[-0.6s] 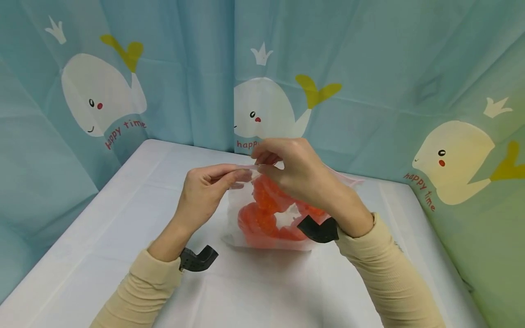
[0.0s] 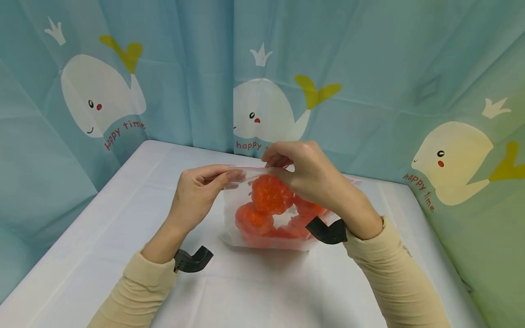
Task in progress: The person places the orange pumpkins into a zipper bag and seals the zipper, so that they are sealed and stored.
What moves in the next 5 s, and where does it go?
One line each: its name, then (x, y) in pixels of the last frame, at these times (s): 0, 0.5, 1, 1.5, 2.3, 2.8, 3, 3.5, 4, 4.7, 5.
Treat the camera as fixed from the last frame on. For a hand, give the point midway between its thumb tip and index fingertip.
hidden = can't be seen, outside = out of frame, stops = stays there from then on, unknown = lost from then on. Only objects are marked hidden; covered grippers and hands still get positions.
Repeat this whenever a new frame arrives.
left hand: (238, 173) (234, 173) (232, 172) (228, 173) (224, 173) (218, 172) (217, 171) (219, 171) (239, 191) (255, 194) (256, 194)
right hand: (267, 169) (278, 173) (290, 174) (304, 174) (321, 175) (337, 176) (340, 177) (338, 179) (325, 199) (316, 210) (315, 208)

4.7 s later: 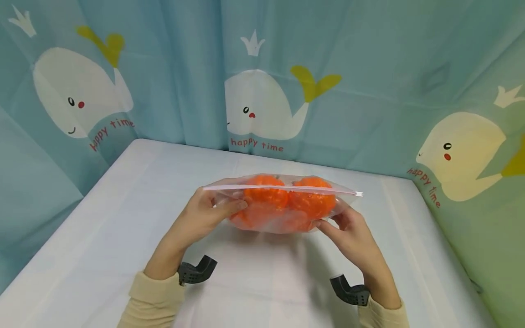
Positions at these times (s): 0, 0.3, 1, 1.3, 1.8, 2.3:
clear zipper bag of orange pumpkins: (279, 204) (281, 201) (285, 199) (282, 200) (275, 213) (273, 216)
left hand: (248, 197) (250, 196) (252, 198) (253, 205) (228, 209) (259, 223)
right hand: (315, 212) (314, 209) (318, 206) (316, 211) (323, 219) (295, 227)

